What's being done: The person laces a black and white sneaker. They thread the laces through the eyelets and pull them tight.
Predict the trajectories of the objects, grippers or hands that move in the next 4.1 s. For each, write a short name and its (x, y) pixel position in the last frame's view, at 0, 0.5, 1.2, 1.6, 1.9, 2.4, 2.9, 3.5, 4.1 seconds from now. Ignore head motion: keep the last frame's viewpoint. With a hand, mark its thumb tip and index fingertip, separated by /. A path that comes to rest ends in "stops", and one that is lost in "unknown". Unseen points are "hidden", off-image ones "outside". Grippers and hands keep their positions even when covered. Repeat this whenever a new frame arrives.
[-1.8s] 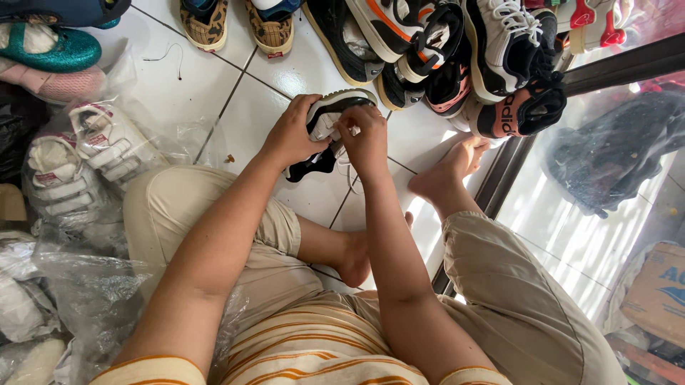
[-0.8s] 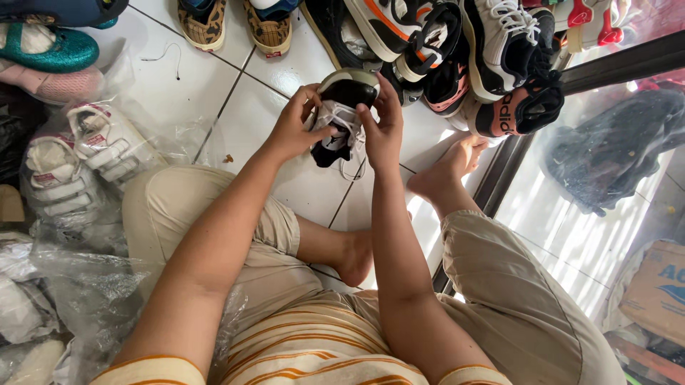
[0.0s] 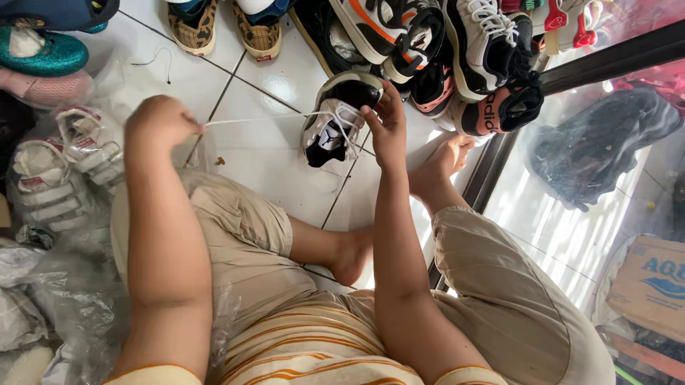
black and white sneaker: (337, 120) (322, 120) (311, 142) (308, 159) (307, 158) (305, 160) (311, 135) (320, 127) (317, 134)
white shoelace: (310, 114) (322, 123) (279, 119) (276, 127) (274, 131) (267, 133) (272, 121) (310, 129) (309, 135)
left hand: (203, 129)/(194, 126) (311, 129)/(296, 118) (228, 115)/(218, 112) (225, 108)/(218, 111) (226, 109)/(220, 109) (195, 107)/(189, 108) (196, 104)/(174, 93) (302, 138)/(294, 125) (288, 141)/(284, 143)
right hand: (362, 107)/(380, 79) (335, 109)/(352, 76) (320, 124)/(339, 94) (320, 149)/(348, 122) (325, 149)/(351, 124) (317, 148)/(339, 120) (323, 121)/(339, 88) (335, 115)/(348, 81) (328, 122)/(342, 87)

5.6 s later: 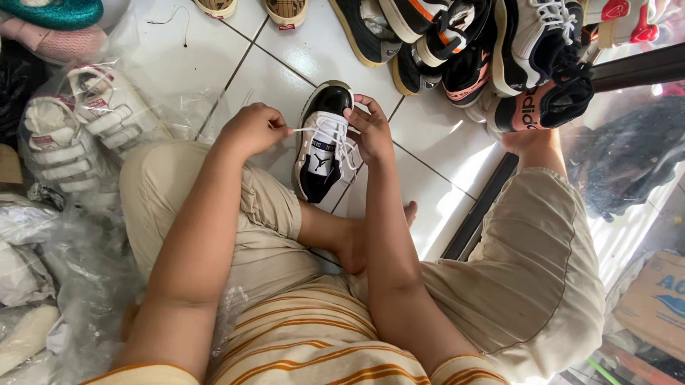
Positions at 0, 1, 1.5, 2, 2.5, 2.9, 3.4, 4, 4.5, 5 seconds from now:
white shoelace: (324, 132) (308, 128) (303, 124) (320, 127) (308, 124) (304, 127) (306, 131) (289, 128) (316, 122) (325, 121)
left hand: (286, 131)/(283, 133) (298, 122)/(298, 124) (283, 121)/(286, 127) (304, 134)/(299, 126) (304, 125)/(301, 127) (300, 126)/(295, 127) (295, 126)/(295, 132) (256, 130)/(263, 137) (300, 128)/(290, 122) (290, 119)/(284, 127)
right hand: (345, 111)/(352, 100) (309, 128)/(305, 123) (310, 127)/(307, 125) (356, 113)/(348, 102) (318, 136)/(305, 124) (311, 131)/(306, 131) (308, 132)/(309, 128) (299, 127)/(299, 123) (339, 137)/(337, 133) (404, 125)/(405, 124)

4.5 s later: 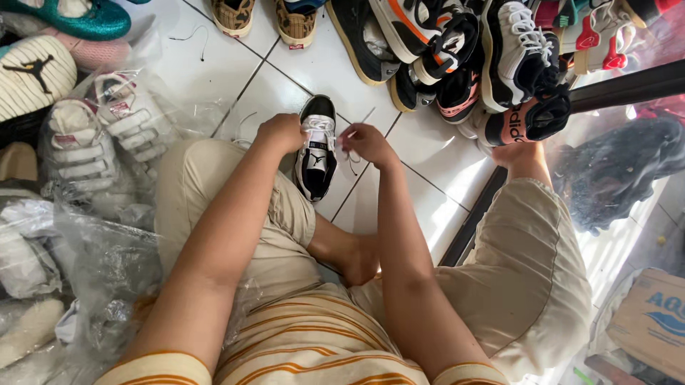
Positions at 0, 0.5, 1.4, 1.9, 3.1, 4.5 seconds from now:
black and white sneaker: (317, 148) (317, 148) (315, 142) (315, 144) (326, 110) (326, 110)
white shoelace: (320, 128) (329, 128) (305, 140) (308, 129) (321, 128) (321, 127)
left hand: (306, 134)/(296, 129) (296, 125)/(290, 133) (294, 124)/(289, 132) (302, 127)/(296, 129) (308, 128)/(304, 121) (301, 122)/(301, 126)
right hand: (341, 142)/(339, 140) (402, 133)/(403, 132) (306, 133)/(302, 131) (309, 132)/(311, 128) (338, 131)/(339, 130) (343, 143)/(341, 143)

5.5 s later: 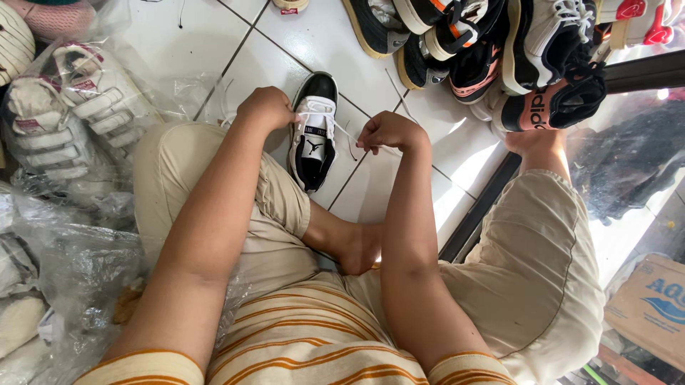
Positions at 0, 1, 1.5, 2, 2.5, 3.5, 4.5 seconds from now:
white shoelace: (319, 114) (331, 84) (318, 86) (311, 62) (307, 94) (332, 91) (340, 94)
left hand: (298, 117)/(288, 119) (297, 82)/(292, 102) (312, 87)/(293, 102) (214, 24)/(212, 32) outside (264, 44)/(254, 67) (267, 51)/(258, 67)
right hand: (362, 148)/(361, 147) (377, 106)/(371, 108) (316, 91)/(308, 86) (365, 81)/(361, 81) (397, 88)/(388, 72) (405, 104)/(403, 116) (602, 107)/(588, 102)

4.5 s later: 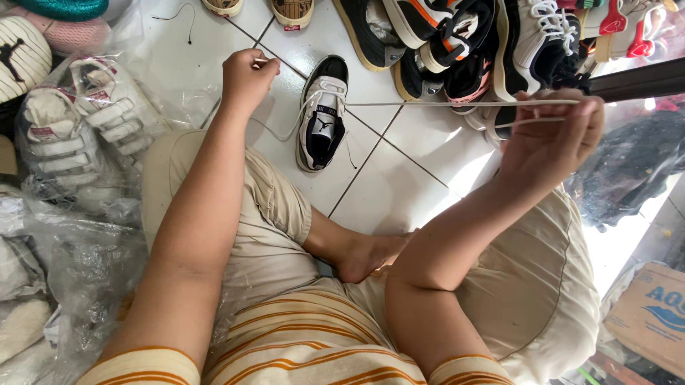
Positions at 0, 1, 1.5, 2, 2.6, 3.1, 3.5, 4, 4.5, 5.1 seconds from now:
black and white sneaker: (322, 113) (322, 113) (322, 113) (322, 113) (322, 113) (323, 112) (325, 113) (333, 106) (338, 103) (342, 108)
white shoelace: (342, 102) (339, 102) (338, 100) (332, 94) (331, 94) (327, 93) (331, 91) (333, 90) (328, 90) (336, 97)
left hand: (273, 63)/(265, 78) (289, 112)/(289, 121) (281, 88)/(274, 85) (307, 88)/(307, 88) (325, 104)/(326, 105) (327, 113)/(301, 108) (329, 117)/(306, 110) (324, 115)/(310, 89) (336, 124)/(317, 70) (343, 132)/(330, 78)
right hand: (585, 109)/(573, 105) (643, 162)/(609, 156) (597, 148)/(647, 115) (402, 88)/(401, 78) (343, 103)/(341, 101) (343, 105)/(340, 100) (345, 100)/(345, 97) (344, 103)/(346, 96) (350, 101)/(343, 97) (353, 110)/(343, 111)

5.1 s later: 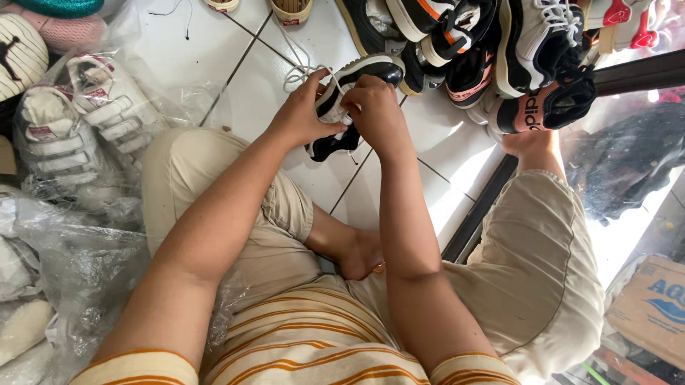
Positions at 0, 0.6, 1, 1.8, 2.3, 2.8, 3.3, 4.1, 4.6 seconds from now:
black and white sneaker: (342, 104) (346, 105) (350, 107) (350, 107) (346, 106) (347, 107) (344, 124) (319, 145) (319, 145)
white shoelace: (336, 93) (354, 103) (352, 100) (350, 104) (318, 101) (347, 104) (340, 110) (307, 88) (321, 110)
left hand: (344, 128)/(330, 73) (340, 124)/(324, 102) (328, 109)/(324, 104) (334, 111)/(322, 104) (244, 95)/(233, 104) (274, 82)/(273, 53) (310, 118)/(313, 106) (279, 79)/(275, 74) (298, 115)/(295, 117)
right hand: (354, 106)/(343, 107) (395, 69)/(425, 42) (392, 76)/(390, 63) (388, 76)/(389, 62) (389, 76)/(388, 62) (387, 75)/(386, 61) (384, 81)/(387, 75) (330, 79)/(330, 64) (356, 101)/(351, 103)

